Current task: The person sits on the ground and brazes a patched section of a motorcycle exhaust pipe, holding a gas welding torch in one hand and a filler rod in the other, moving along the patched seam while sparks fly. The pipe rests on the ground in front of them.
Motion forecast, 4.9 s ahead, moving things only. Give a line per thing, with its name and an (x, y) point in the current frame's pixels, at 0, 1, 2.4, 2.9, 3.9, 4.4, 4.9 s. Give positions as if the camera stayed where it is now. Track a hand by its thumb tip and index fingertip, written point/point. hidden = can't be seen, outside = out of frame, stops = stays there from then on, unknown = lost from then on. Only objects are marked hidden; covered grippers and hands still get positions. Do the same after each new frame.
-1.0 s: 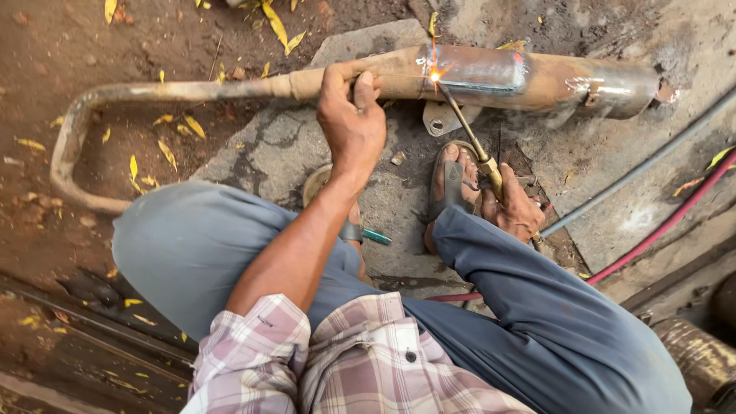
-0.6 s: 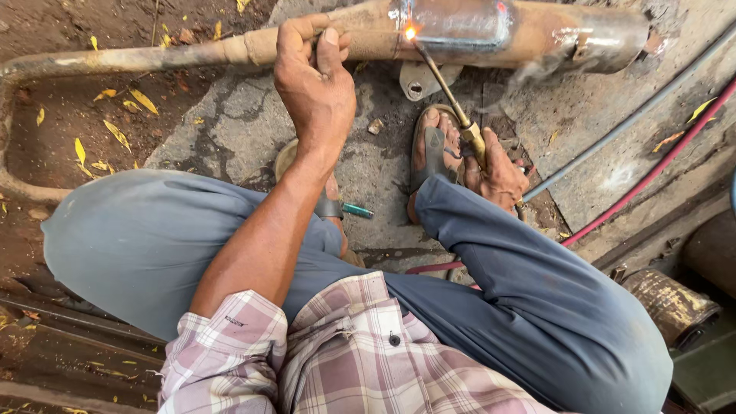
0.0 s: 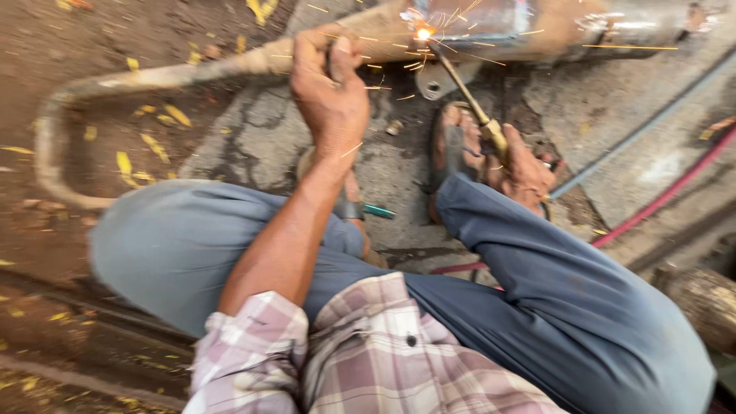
right hand: (483, 150)/(505, 128) (484, 152)/(505, 129) (485, 148)/(501, 129) (480, 152)/(491, 133) (487, 152)/(503, 129) stops

